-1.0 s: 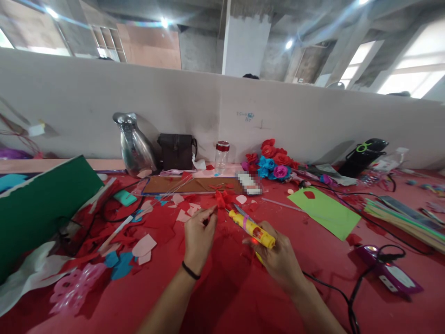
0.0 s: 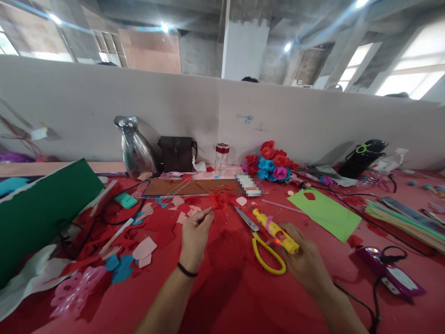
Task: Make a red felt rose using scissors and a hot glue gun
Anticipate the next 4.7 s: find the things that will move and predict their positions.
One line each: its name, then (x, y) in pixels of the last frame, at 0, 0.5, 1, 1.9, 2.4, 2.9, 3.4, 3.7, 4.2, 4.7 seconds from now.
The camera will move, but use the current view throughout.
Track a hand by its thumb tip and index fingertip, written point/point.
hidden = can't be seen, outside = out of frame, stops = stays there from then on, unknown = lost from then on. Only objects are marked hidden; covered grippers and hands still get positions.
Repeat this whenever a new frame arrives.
red felt rose: (219, 200) (218, 199) (223, 201) (224, 200) (220, 203) (221, 203) (224, 204) (228, 206) (224, 215) (225, 223)
yellow hot glue gun: (277, 233) (309, 233) stops
left hand: (213, 213)/(216, 210) (215, 209)/(214, 208) (221, 213)/(220, 210) (222, 214)/(220, 211) (222, 217)/(215, 216) (223, 216)/(217, 215) (227, 218)/(221, 218) (231, 223)/(224, 222) (228, 224)/(224, 223) (230, 230)/(222, 223)
right hand: (273, 237)/(273, 233) (277, 228)/(268, 220) (225, 211)/(223, 216) (228, 220)/(222, 209) (233, 221)/(231, 225) (233, 214)/(230, 222) (230, 216)/(231, 218) (230, 216)/(232, 220) (228, 223)/(228, 218) (227, 224)/(224, 225)

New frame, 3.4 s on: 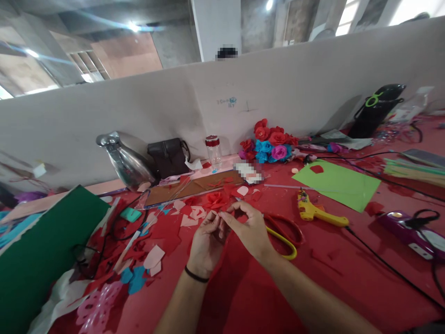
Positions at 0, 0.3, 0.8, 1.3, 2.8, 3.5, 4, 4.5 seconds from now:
red felt rose: (217, 201) (221, 203) (218, 213) (220, 221) (226, 215) (218, 213) (217, 207) (215, 209)
left hand: (223, 216)/(217, 217) (227, 220)/(220, 220) (224, 222)/(219, 221) (226, 228)/(217, 222) (224, 226)/(227, 218) (219, 221)/(219, 223) (212, 218)/(212, 211) (214, 217)/(214, 210)
right hand: (224, 213)/(227, 215) (225, 213)/(229, 217) (223, 221)/(223, 216) (222, 222)/(220, 223) (220, 222)/(222, 220) (220, 220)/(221, 217) (228, 207)/(233, 224) (226, 215)/(230, 224)

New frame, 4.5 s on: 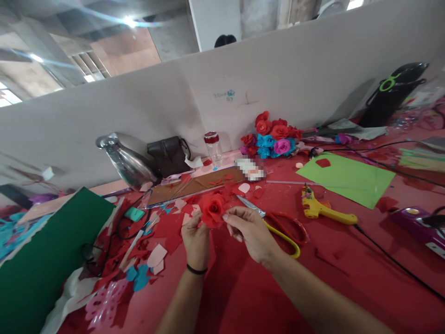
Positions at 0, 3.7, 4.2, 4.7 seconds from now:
red felt rose: (213, 210) (215, 211) (214, 211) (202, 210)
right hand: (223, 216)/(228, 225) (225, 217)/(227, 217) (223, 218)/(227, 219) (229, 216)/(228, 214)

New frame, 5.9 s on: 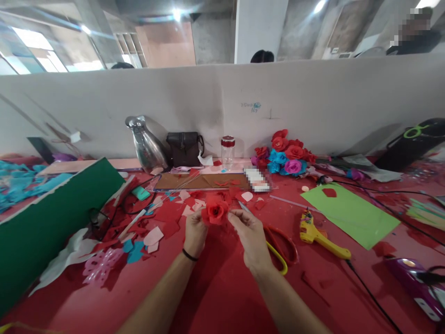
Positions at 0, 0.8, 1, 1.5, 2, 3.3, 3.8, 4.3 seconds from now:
left hand: (218, 214)/(216, 217) (219, 216)/(218, 218) (219, 216)/(217, 218) (216, 214)/(214, 213) (216, 214)/(216, 214) (217, 214)/(216, 211) (215, 218)/(214, 216) (210, 212)/(207, 210)
right hand: (228, 214)/(228, 214) (228, 216)/(227, 215) (227, 216)/(225, 219) (230, 215)/(230, 224) (222, 220)/(224, 226) (226, 218)/(228, 230) (225, 217)/(223, 232) (216, 227)/(217, 236)

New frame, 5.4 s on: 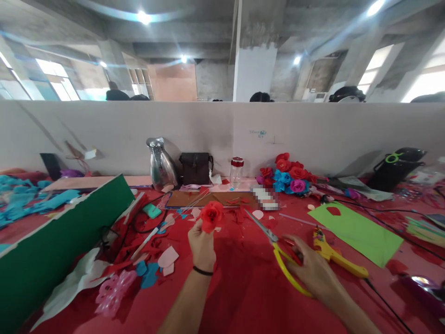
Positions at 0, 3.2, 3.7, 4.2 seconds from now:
red felt rose: (211, 216) (216, 216) (221, 214) (227, 214)
scissors with red and yellow handles: (277, 244) (275, 224) (291, 253) (291, 253)
left hand: (219, 219)/(215, 223) (225, 225)/(223, 229) (232, 222)/(231, 226) (237, 225)/(233, 225)
right hand: (283, 257)/(279, 236) (270, 236)/(284, 253) (249, 224)/(246, 228) (236, 236)/(233, 236)

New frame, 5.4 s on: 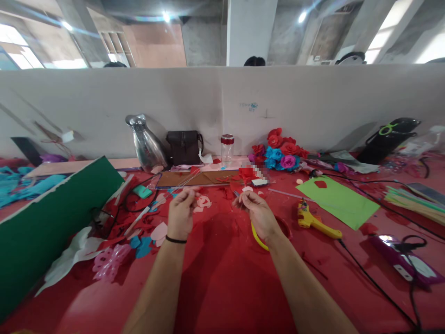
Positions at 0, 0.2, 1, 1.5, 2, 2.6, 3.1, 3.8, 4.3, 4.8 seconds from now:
red felt rose: (247, 175) (232, 182) (264, 172) (252, 173) (215, 193) (208, 183) (227, 204) (211, 191) (182, 179) (221, 212)
left hand: (197, 190)/(198, 191) (226, 203)/(230, 200) (176, 192)/(175, 200) (228, 204)/(229, 211) (230, 207)/(232, 208) (218, 199)/(215, 208) (231, 213)/(228, 218) (223, 206)/(224, 215) (197, 192)/(200, 200) (231, 216)/(233, 207)
right hand: (242, 195)/(240, 204) (230, 204)/(230, 213) (253, 191)/(252, 197) (246, 193)/(243, 199) (225, 208)/(231, 208) (233, 203)/(231, 207) (237, 206)/(231, 208) (229, 204)/(223, 196) (238, 202)/(237, 201) (230, 209)/(230, 214)

